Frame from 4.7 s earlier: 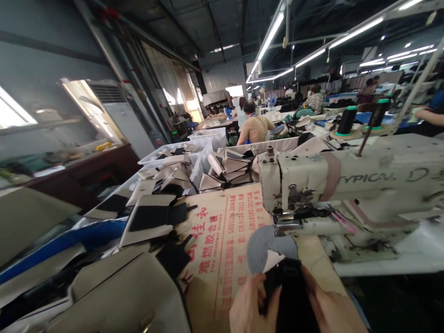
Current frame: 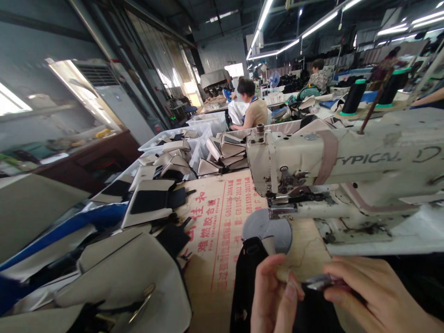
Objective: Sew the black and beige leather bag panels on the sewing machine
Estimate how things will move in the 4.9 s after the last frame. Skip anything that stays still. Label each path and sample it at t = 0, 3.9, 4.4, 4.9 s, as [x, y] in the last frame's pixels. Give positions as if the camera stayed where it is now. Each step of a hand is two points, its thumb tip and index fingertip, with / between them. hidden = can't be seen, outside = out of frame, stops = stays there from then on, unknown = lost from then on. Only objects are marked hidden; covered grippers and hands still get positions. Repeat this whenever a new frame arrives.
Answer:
black and beige leather bag panel: [267, 291] [274, 272] [265, 278] [262, 272]
pink thread snips: [325, 280] hidden hidden [331, 208]
left hand: [291, 289]/[283, 260] [268, 283]/[270, 259] [258, 263]/[260, 242] [252, 243]/[263, 238]

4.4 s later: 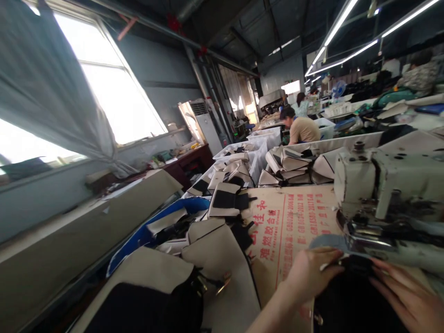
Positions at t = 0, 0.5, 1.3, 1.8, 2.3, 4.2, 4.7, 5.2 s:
black and beige leather bag panel: [352, 301] [353, 291] [364, 285] [366, 290] [363, 286] [330, 254] [334, 245] [325, 253]
left hand: [348, 278]/[348, 257] [337, 255]/[349, 254] [342, 254]/[352, 251] [342, 250]/[348, 250] [342, 247]/[347, 247] [337, 211]/[336, 216] unknown
right hand: [379, 293]/[367, 276] [366, 268]/[351, 259] [367, 264]/[362, 270] [366, 258]/[366, 267] [374, 259]/[350, 243] [355, 233]/[341, 229] [354, 229]/[340, 228] [350, 223]/[341, 224]

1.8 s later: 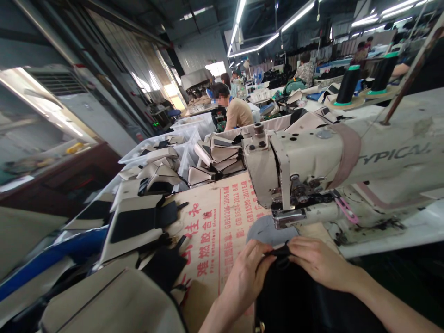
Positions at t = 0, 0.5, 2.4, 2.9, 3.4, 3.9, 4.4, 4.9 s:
black and beige leather bag panel: [295, 298] [292, 295] [263, 265] [264, 254] [256, 271] [240, 271] [247, 261] [244, 262]
left hand: [271, 260]/[276, 256] [270, 256]/[274, 253] [264, 209]/[264, 213] unknown
right hand: [290, 258]/[292, 265] [297, 254]/[277, 247] [280, 230]/[270, 227] [279, 226]/[269, 227] [274, 222]/[269, 223] [275, 226]/[269, 224] [278, 221]/[271, 219] [277, 222]/[271, 223]

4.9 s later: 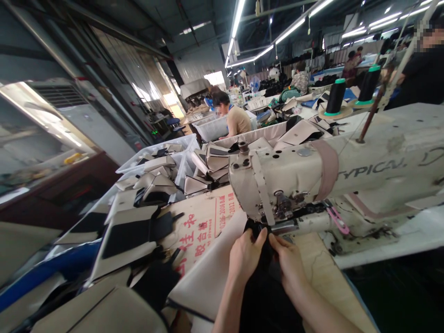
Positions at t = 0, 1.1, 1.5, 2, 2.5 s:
black and beige leather bag panel: [236, 279] [243, 282] [243, 285] [244, 284] [246, 283]
left hand: [263, 230]/[258, 245] [261, 225]/[256, 242] [261, 228]/[256, 244] [261, 229]/[257, 245] [259, 221]/[256, 230]
right hand: [269, 235]/[265, 236] [412, 231]/[411, 207] [413, 240]/[414, 215] [424, 232]/[420, 205] [416, 230]/[417, 204]

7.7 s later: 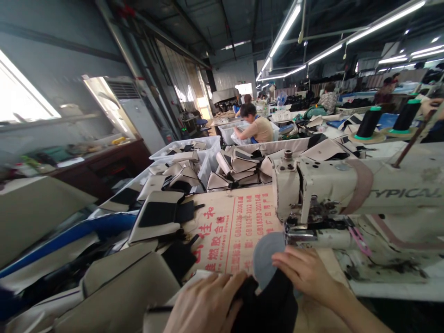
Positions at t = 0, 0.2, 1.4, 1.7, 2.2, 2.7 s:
black and beige leather bag panel: [250, 305] [238, 283] hidden hidden hidden hidden
left hand: [233, 301]/[248, 278] [250, 233]/[256, 226] [288, 247]/[287, 258] [268, 240]/[268, 250] [272, 261]/[276, 267] [286, 236]/[289, 247]
right hand: [277, 266]/[273, 263] [286, 230]/[286, 224] [286, 275]/[278, 274] [291, 272]/[282, 263] [295, 278]/[286, 275] [294, 274]/[283, 270]

